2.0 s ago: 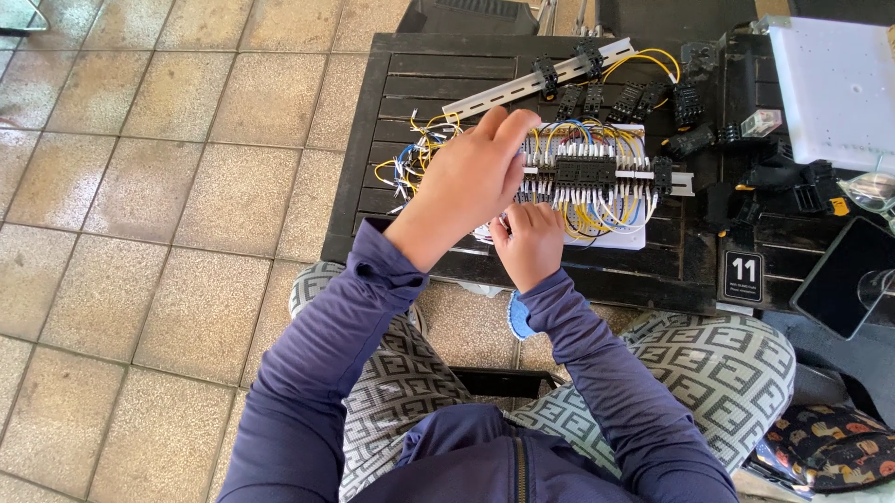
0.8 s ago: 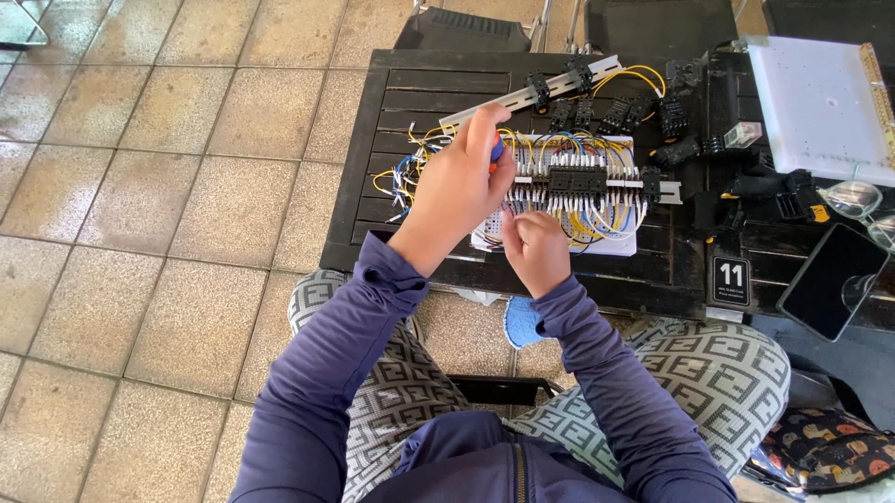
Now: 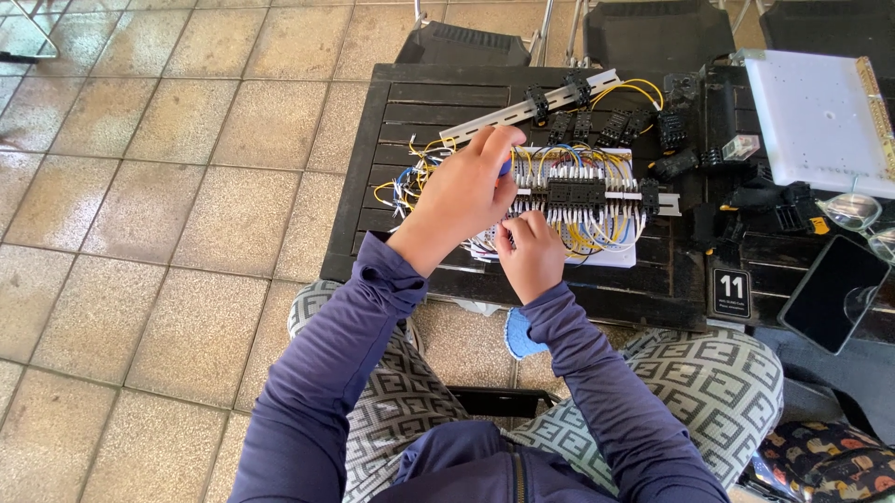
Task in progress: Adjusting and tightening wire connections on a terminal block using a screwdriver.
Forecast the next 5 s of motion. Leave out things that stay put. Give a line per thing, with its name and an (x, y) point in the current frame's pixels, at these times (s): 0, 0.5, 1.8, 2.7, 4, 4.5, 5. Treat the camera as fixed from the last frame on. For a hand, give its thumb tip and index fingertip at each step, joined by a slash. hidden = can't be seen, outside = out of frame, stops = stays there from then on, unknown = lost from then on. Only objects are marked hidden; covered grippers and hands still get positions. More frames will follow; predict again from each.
blue and orange screwdriver: (503, 170) (497, 170) hidden (497, 176) (455, 186) (497, 169) (515, 181)
left hand: (504, 175)/(520, 138) (497, 179)/(508, 138) (512, 170)/(516, 128) (515, 170)/(516, 138) (453, 172)/(441, 148) (509, 168)/(511, 142) (534, 176)/(531, 121)

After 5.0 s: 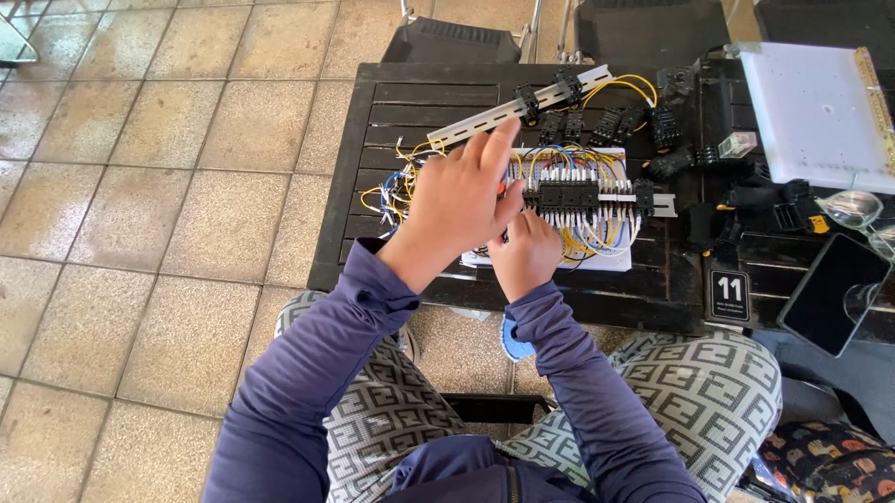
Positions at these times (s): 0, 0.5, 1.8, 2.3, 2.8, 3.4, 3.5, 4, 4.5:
blue and orange screwdriver: (501, 189) hidden (319, 184) (340, 191) (471, 175) (488, 179) (491, 180) (507, 184) (290, 231)
left hand: (520, 182)/(515, 125) (520, 174)/(508, 147) (278, 199)/(276, 193) (304, 198)/(293, 187) (481, 178)/(472, 146) (521, 178)/(518, 165) (520, 167)/(505, 159) (518, 184)/(514, 159) (267, 260)/(251, 261)
right hand: (507, 221)/(511, 235) (504, 226)/(506, 238) (432, 218)/(437, 203) (455, 227)/(450, 226) (507, 228)/(510, 224) (508, 230)/(510, 231) (508, 229)/(509, 231) (509, 233)/(511, 237) (437, 247)/(433, 237)

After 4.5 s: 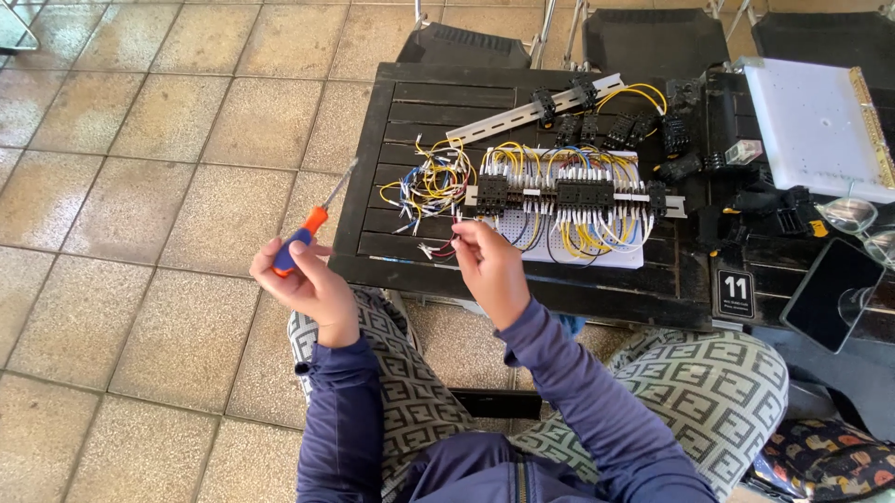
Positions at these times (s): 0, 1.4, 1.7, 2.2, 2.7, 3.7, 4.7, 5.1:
blue and orange screwdriver: (316, 219) (525, 168) (545, 168) hidden hidden (365, 245) (529, 168) (538, 167)
left hand: (292, 246)/(277, 246) (533, 173)/(532, 145) (543, 173)/(561, 148) (551, 182)/(564, 147) (563, 163)/(552, 154) (316, 246)/(316, 243) (545, 169)/(542, 143) (550, 169)/(557, 141)
right hand: (458, 240)/(455, 229) (530, 226)/(535, 231) (531, 225)/(537, 235) (531, 223)/(534, 234) (531, 229)/(535, 240) (449, 221)/(457, 227) (530, 226)/(535, 229) (529, 226)/(535, 230)

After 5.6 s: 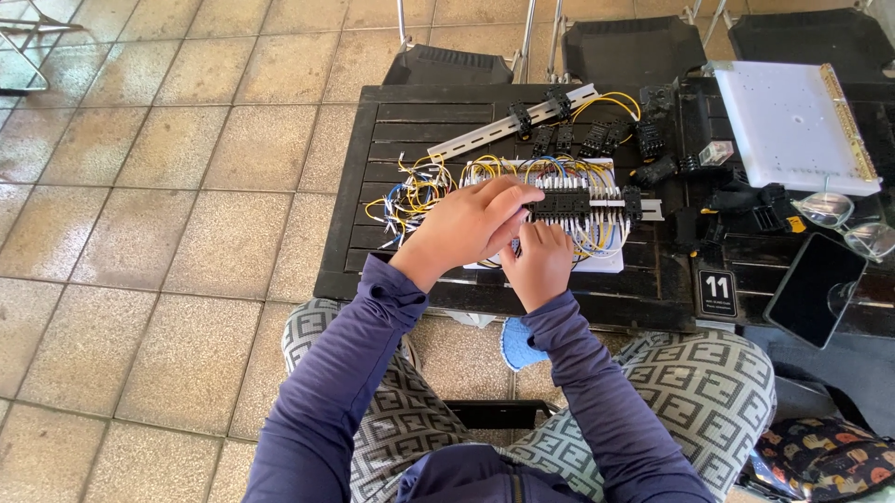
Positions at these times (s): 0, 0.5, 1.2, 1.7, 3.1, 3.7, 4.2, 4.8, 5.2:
blue and orange screwdriver: (523, 210) (509, 201) hidden hidden (338, 233) (487, 201) (509, 169) (514, 177) (458, 194)
left hand: (521, 214)/(537, 192) (514, 204)/(532, 178) (530, 182)/(538, 128) (548, 176)/(531, 164) (284, 247)/(301, 240) (491, 177)/(481, 158) (528, 166)/(520, 142) (518, 157)/(542, 135) (551, 176)/(527, 167)
right hand: (515, 239)/(522, 243) (513, 236)/(517, 242) (514, 238)/(518, 243) (515, 240)/(518, 246) (432, 231)/(441, 230) (515, 249)/(528, 244) (522, 244)/(525, 247) stops

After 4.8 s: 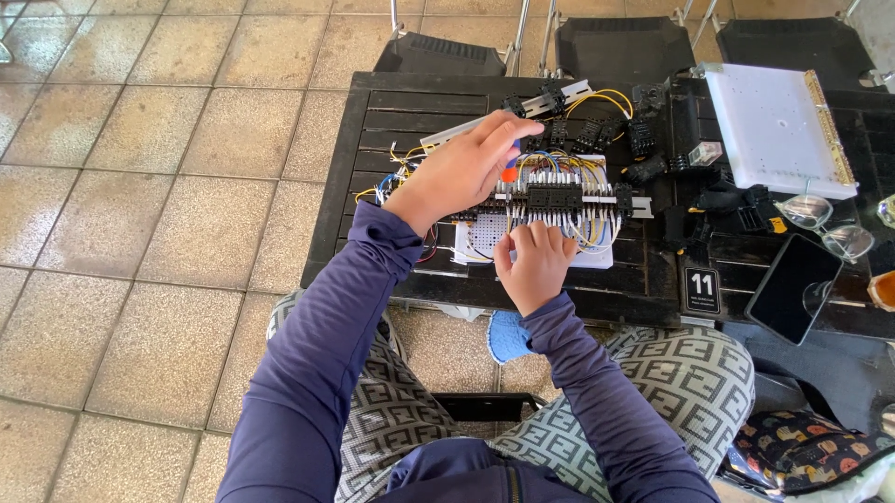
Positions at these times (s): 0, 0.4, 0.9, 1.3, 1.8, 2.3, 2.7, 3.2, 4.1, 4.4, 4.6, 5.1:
blue and orange screwdriver: (509, 170) (451, 187) (389, 204) (345, 216) (290, 224) (400, 197) (503, 173) (506, 173) (511, 173) (327, 203) (284, 209) (388, 194)
short yellow wire: (480, 253) (481, 253) (482, 255) (471, 262) (411, 256) (430, 248) stops
left hand: (514, 151)/(539, 129) (545, 171)/(521, 160) (547, 157)/(529, 153) (284, 222)/(300, 209) (252, 243)/(268, 229) (358, 192)/(365, 185) (519, 172)/(514, 157) (541, 168)/(535, 157) (532, 168)/(523, 149) (277, 225)/(286, 217) (244, 231)/(254, 226) (368, 220)/(356, 208)
right hand: (508, 236)/(514, 246) (508, 235)/(515, 248) (510, 243)/(516, 256) (501, 246)/(505, 261) (423, 228)/(437, 236) (508, 237)/(526, 245) (516, 237)/(524, 246) (516, 238)/(522, 246) (510, 249)/(517, 261) (470, 244)/(477, 252) (432, 234)/(442, 240) (508, 231)/(526, 238)

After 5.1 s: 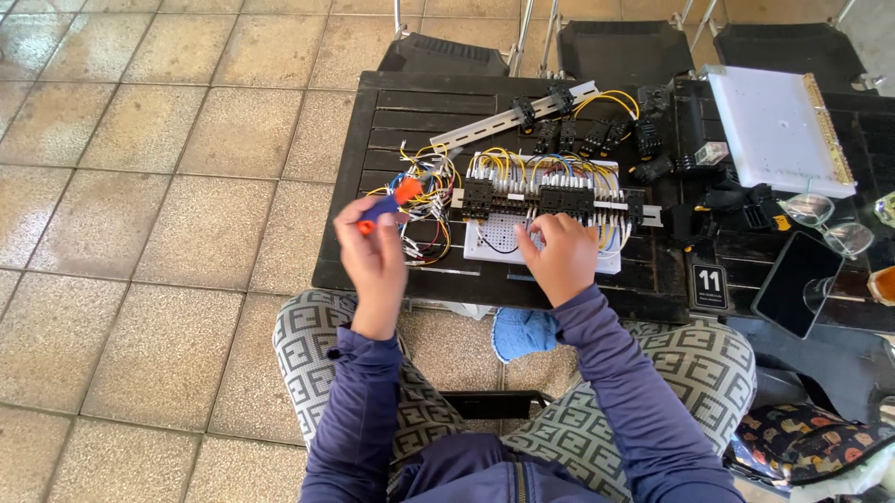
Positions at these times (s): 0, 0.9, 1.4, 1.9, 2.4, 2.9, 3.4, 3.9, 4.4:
blue and orange screwdriver: (404, 193) (542, 164) (543, 174) (549, 181) (520, 172) (488, 161) (452, 150) (329, 189) (465, 232)
short black wire: (499, 251) hidden hidden hidden hidden hidden (494, 247) (447, 240) hidden
left hand: (384, 219)/(373, 207) (551, 167)/(555, 135) (551, 179)/(559, 151) (543, 171)/(576, 152) (584, 190)/(590, 148) (572, 167)/(565, 160) (444, 156)/(423, 127) (306, 189)/(272, 176) (464, 222)/(444, 188)
right hand: (518, 230)/(536, 237) (529, 244)/(533, 235) (529, 243)/(533, 234) (532, 249)/(534, 233) (537, 251)/(539, 252) (536, 252)/(539, 254) (501, 263)/(497, 249) (456, 226)/(462, 223) (533, 240)/(537, 236)

